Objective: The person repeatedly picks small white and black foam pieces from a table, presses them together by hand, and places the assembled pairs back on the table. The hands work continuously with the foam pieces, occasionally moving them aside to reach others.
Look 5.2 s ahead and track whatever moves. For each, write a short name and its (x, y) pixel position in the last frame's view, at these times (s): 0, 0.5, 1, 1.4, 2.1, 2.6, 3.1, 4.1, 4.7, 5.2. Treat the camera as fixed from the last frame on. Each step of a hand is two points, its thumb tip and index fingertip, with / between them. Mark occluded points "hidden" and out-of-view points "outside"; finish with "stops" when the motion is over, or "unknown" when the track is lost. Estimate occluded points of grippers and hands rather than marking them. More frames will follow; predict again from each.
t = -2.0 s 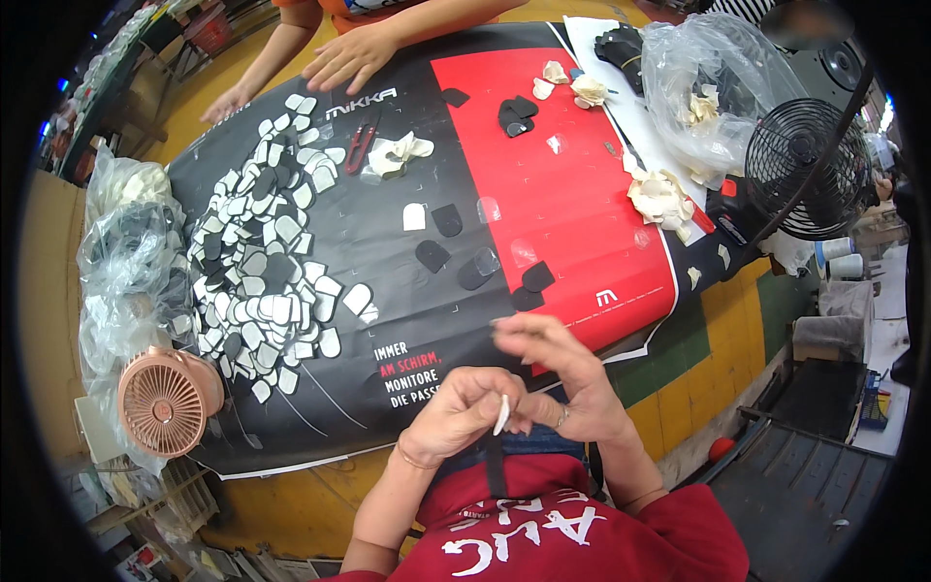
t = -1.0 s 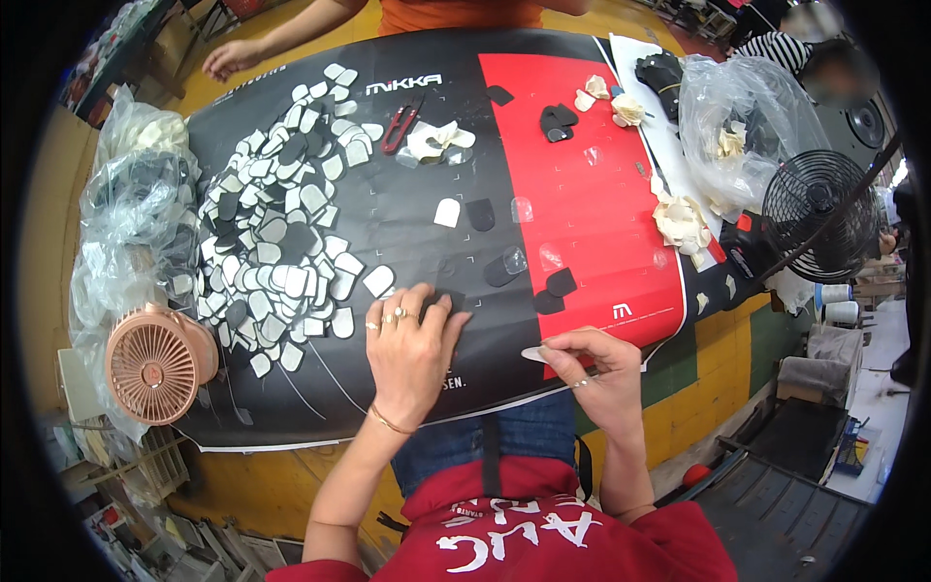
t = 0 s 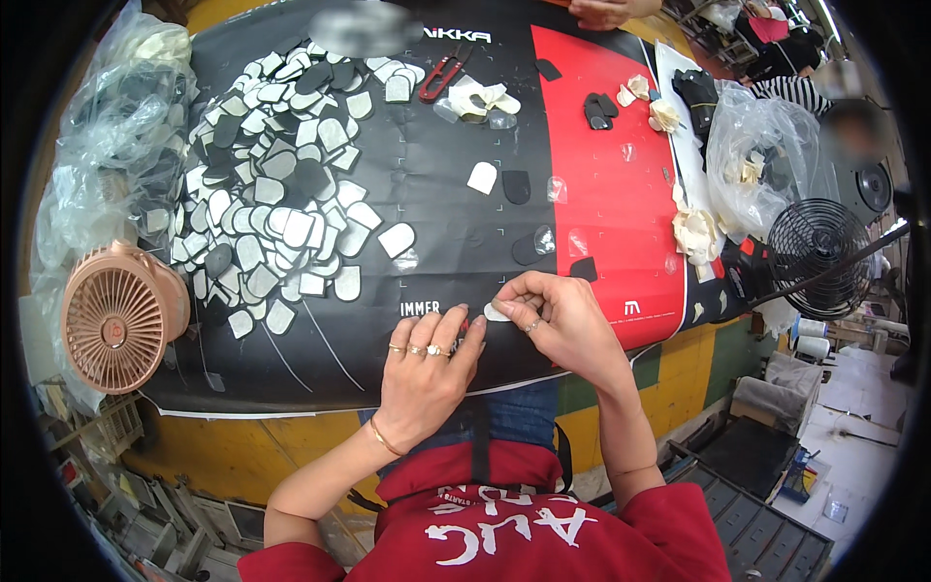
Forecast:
right hand: (500, 300)/(504, 300) (498, 302)/(503, 299) (501, 304)/(503, 305) (499, 302)/(502, 299) (499, 299)/(501, 295) (492, 313)/(511, 297) (493, 313)/(512, 283) (504, 323)/(519, 306) (507, 315)/(526, 307) (532, 307)/(545, 287)

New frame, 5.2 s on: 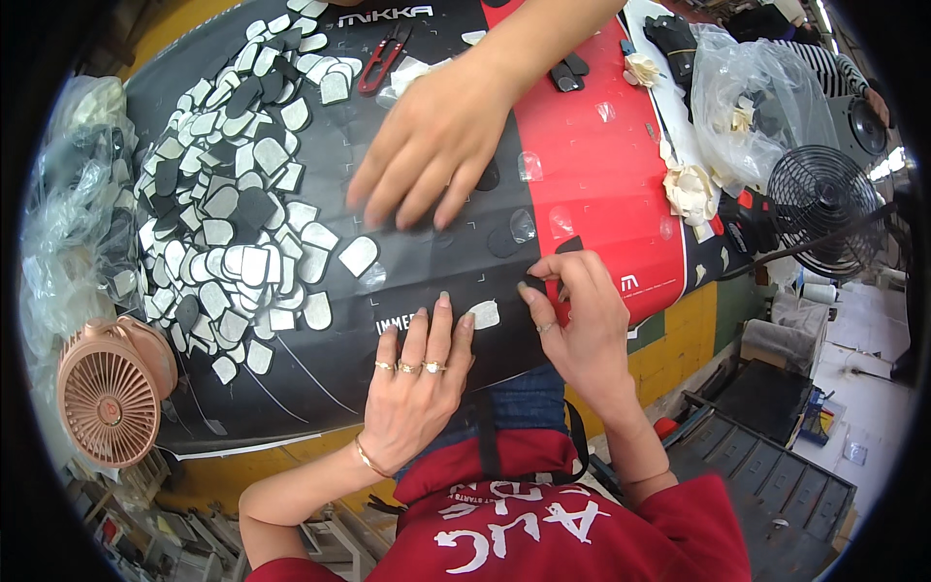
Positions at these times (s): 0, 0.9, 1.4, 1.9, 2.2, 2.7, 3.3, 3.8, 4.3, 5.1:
white foam piece: (484, 314) (435, 356) (379, 335) (319, 310) stops
black foam piece: (535, 284) (574, 288) stops
left hand: (457, 358)/(461, 317) (426, 368)/(410, 355) (278, 329)/(265, 336) (353, 313)/(345, 304) (359, 325)/(351, 314) (367, 340)/(357, 326) (374, 356)/(368, 342) (380, 357)/(367, 338) (371, 350)/(365, 337) unknown
right hand: (520, 299)/(531, 276) (548, 303)/(567, 270) (532, 310)/(536, 295) (410, 317)/(402, 282) (404, 312)/(398, 279) (409, 320)/(396, 283) (414, 325)/(406, 295) (414, 326)/(416, 300) (411, 321)/(406, 284) (398, 321)/(394, 291)

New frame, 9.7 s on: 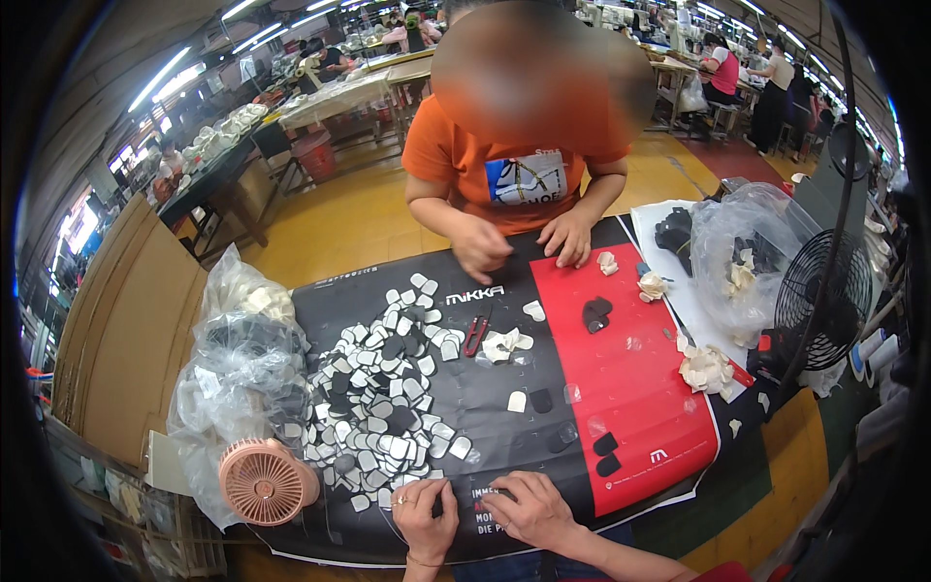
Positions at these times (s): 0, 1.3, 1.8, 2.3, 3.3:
black foam piece: hidden (629, 299) (542, 475) stops
black foam piece: hidden (635, 314) (622, 329) stops
left hand: (446, 487)/(443, 482) (440, 488)/(440, 485) (520, 505)/(518, 486) (531, 502)/(532, 483) (527, 515)/(530, 504)
right hand: (490, 509)/(487, 497) (640, 308)/(638, 296) (574, 460)/(586, 442) (597, 472)/(613, 456) (671, 384)/(677, 369)

